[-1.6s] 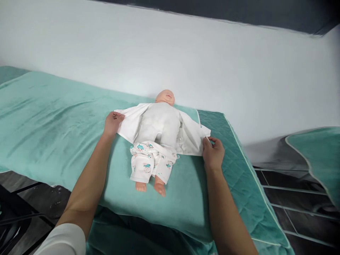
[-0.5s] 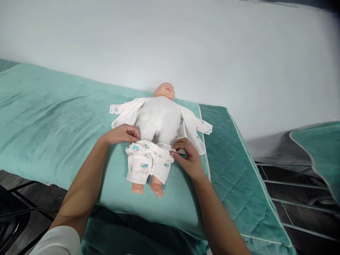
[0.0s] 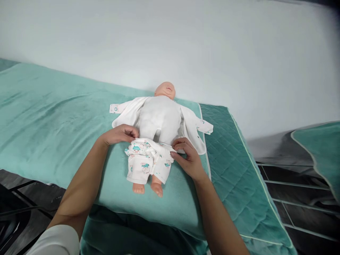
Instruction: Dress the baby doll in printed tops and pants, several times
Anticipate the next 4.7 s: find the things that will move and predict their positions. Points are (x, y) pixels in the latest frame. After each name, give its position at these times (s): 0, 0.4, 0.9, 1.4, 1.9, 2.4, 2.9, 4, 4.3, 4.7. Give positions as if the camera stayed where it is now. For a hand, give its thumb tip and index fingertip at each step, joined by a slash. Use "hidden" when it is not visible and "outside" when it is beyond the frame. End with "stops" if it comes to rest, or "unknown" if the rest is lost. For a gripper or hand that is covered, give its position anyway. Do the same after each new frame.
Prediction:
white printed baby pants: (150, 158) (149, 154) (154, 147) (155, 145) stops
left hand: (137, 141)/(135, 141) (139, 130)/(137, 131) (140, 120)/(136, 121) (142, 121)/(140, 123) (139, 132)/(139, 128) (142, 124)/(139, 123) (142, 122)/(140, 124) (146, 120)/(143, 119) stops
right hand: (171, 153)/(174, 153) (170, 152)/(174, 153) (181, 126)/(183, 131) (177, 124)/(179, 126) (175, 132)/(176, 132) (172, 130)/(176, 130) (170, 137)/(169, 132) (170, 130)/(171, 125) (170, 129)/(170, 122) (172, 128)/(172, 126)

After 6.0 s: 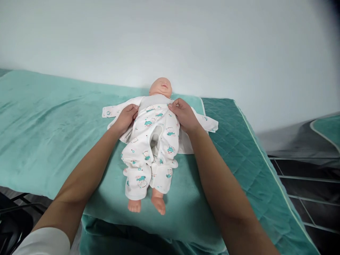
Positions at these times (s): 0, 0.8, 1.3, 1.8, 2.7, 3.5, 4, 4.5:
left hand: (141, 106)/(138, 114) (140, 118)/(140, 117) (138, 110)/(136, 111) (141, 107)/(140, 109) (140, 125)/(140, 117) (145, 124)/(146, 121) (148, 125)/(149, 119) (148, 123)/(150, 117)
right hand: (168, 104)/(175, 110) (170, 113)/(175, 116) (170, 109)/(173, 112) (172, 107)/(174, 108) (172, 126)/(176, 124) (170, 129)/(169, 123) (166, 125)/(167, 121) (167, 122)/(168, 122)

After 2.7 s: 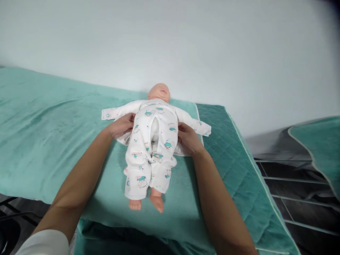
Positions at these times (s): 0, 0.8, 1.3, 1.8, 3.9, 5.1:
left hand: (140, 128)/(140, 120) (144, 127)/(145, 124) (148, 128)/(148, 122) (147, 126)/(149, 121) (142, 116)/(142, 115) (153, 104)/(150, 106)
right hand: (171, 129)/(173, 128) (169, 132)/(167, 126) stops

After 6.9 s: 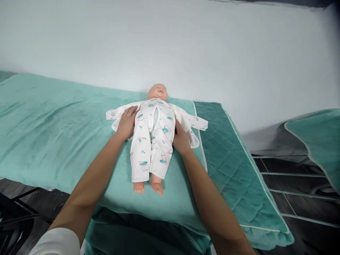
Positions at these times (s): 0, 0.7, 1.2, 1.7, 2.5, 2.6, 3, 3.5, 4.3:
left hand: (138, 119)/(141, 112) (136, 119)/(135, 125) (135, 124)/(138, 122) (135, 126)/(136, 129) (133, 122)/(139, 122) (133, 122)/(139, 122) (135, 121)/(139, 122) (134, 112)/(136, 112) (148, 99)/(145, 101)
right hand: (168, 128)/(171, 116) (147, 180)/(145, 173) (144, 190)/(137, 187) (162, 181)/(158, 178) (146, 188)/(141, 179) (143, 186)/(138, 181) (143, 196)/(133, 188) (167, 104)/(167, 103) (168, 101)/(170, 105)

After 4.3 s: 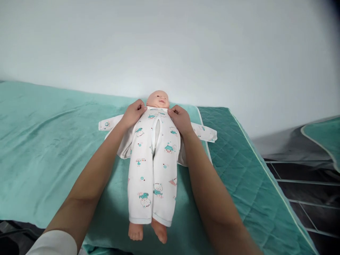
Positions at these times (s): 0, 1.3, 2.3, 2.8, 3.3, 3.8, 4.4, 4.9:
left hand: (146, 108)/(142, 111) (136, 135)/(139, 120) (144, 154)/(147, 143) (141, 166)/(145, 161) (128, 166)/(133, 166) (125, 138)/(126, 136) (124, 140)/(127, 138) (126, 145)/(130, 133)
right hand: (169, 110)/(171, 115) (172, 159)/(170, 140) (157, 173)/(154, 163) (162, 167)/(162, 168) (167, 166)/(171, 172) (168, 211)/(168, 205) (142, 205)/(142, 204) (140, 230)/(137, 230)

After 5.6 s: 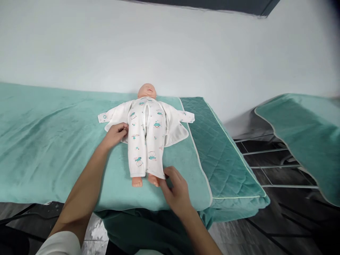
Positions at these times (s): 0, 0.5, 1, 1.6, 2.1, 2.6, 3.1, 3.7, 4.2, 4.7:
left hand: (126, 132)/(129, 132) (126, 132)/(130, 132) (126, 132)/(131, 132) (126, 132)/(131, 131) (126, 128)/(129, 119) unknown
right hand: (162, 175)/(160, 176) (165, 181)/(163, 171) (157, 179)/(151, 174) (148, 175)/(146, 171) (142, 179)/(138, 175) (168, 147)/(162, 145) (159, 147)/(157, 147) (158, 147)/(158, 148) (167, 124)/(165, 123) (164, 115)/(160, 115)

